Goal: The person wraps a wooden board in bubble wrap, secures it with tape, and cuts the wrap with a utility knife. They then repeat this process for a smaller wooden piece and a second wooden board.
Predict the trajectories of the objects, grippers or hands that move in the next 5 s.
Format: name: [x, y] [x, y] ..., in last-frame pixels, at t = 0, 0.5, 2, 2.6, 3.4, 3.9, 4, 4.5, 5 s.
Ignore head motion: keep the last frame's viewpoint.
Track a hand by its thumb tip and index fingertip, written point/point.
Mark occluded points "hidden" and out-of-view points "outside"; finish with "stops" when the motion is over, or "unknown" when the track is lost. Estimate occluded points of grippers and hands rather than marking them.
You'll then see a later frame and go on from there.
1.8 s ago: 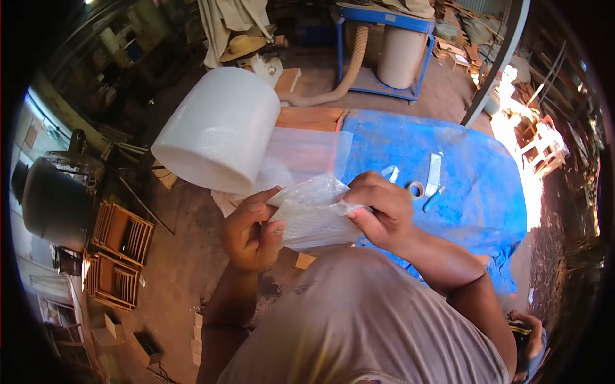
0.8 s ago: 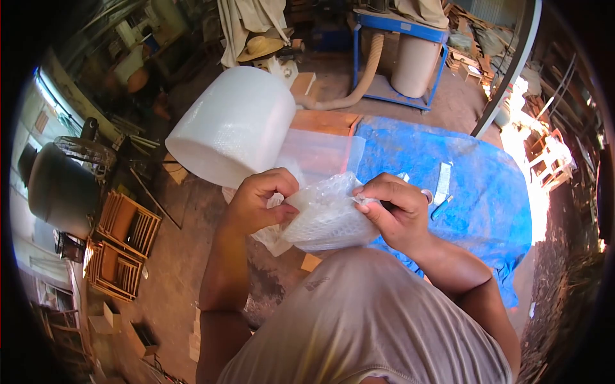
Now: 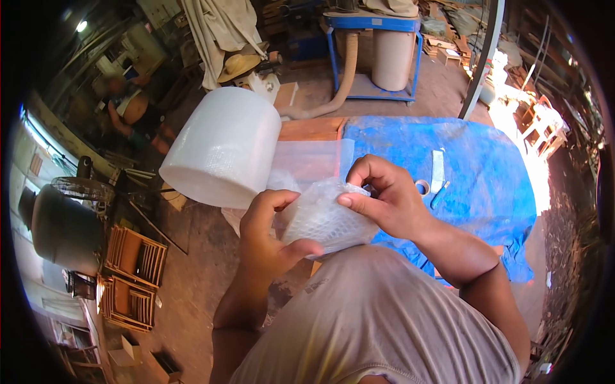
long wooden board in bubble wrap: [325, 217] [335, 224] [336, 226] [327, 240] [323, 229] [320, 225] [320, 225] [324, 233] [326, 228]
left hand: [322, 245]/[294, 204] [313, 201]/[303, 210] [322, 230]/[308, 215] [320, 224]/[310, 210] [305, 207]/[307, 202] [303, 204]/[306, 208] [305, 207]/[306, 212] [307, 219]/[312, 221] [306, 219]/[321, 202]
right hand: [341, 201]/[351, 191] [340, 205]/[349, 202] [342, 193]/[321, 179] [330, 229]/[327, 207] [340, 237]/[340, 208] [343, 222]/[354, 208] [344, 219]/[355, 210] [347, 219]/[357, 222] [356, 219]/[358, 209]

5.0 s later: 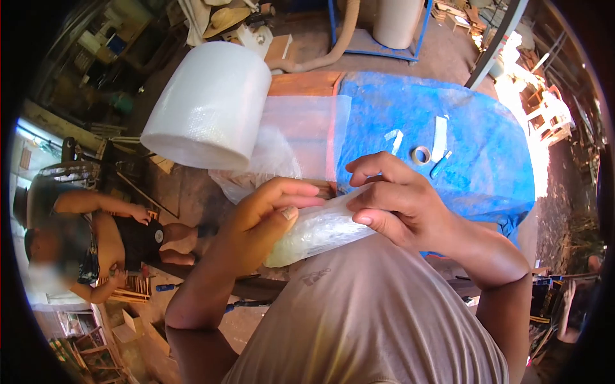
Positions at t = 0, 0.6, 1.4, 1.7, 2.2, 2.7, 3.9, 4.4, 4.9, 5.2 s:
long wooden board in bubble wrap: [317, 229] [297, 192] [331, 154] [351, 164] [366, 154] [404, 105] [351, 173] [391, 198] [454, 156] [448, 156]
roll of yellowish packing tape: [420, 155] [420, 155] [420, 155] [420, 155] [420, 155] [450, 93] [377, 136] [428, 166] [429, 208] [418, 210]
left hand: [292, 216]/[312, 191] [265, 172]/[284, 162] [268, 213]/[279, 158] [331, 218]/[321, 154] [346, 153]/[342, 116] [357, 98]/[366, 83] [396, 192]/[351, 124] [427, 211]/[393, 139] [417, 245]/[403, 160] [404, 246]/[381, 159]
right hand: [357, 223]/[360, 207] [324, 200]/[332, 170] [372, 152]/[364, 127] [405, 134]/[385, 109] [416, 166]/[417, 160] [448, 114]/[446, 103] [381, 199]/[384, 174] [426, 128]/[396, 123] [401, 206]/[391, 206] [389, 200]/[390, 190]

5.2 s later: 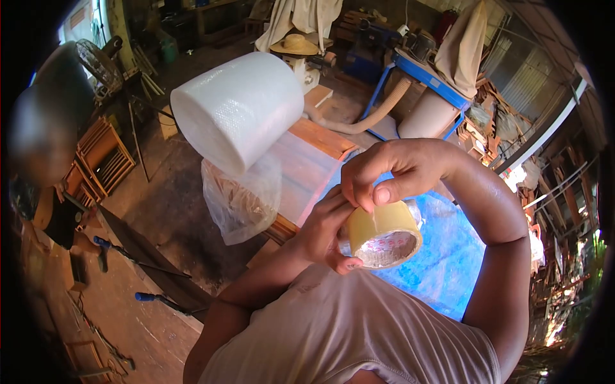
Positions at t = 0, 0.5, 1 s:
long wooden board in bubble wrap: [414, 213] [406, 217] [401, 228]
roll of yellowish packing tape: [383, 234] [376, 239] [370, 254]
left hand: [361, 265]/[369, 200] [357, 271]/[363, 204] [340, 287]/[349, 222]
right hand: [374, 206]/[371, 212] [382, 218]/[379, 216] [428, 211]/[423, 211]

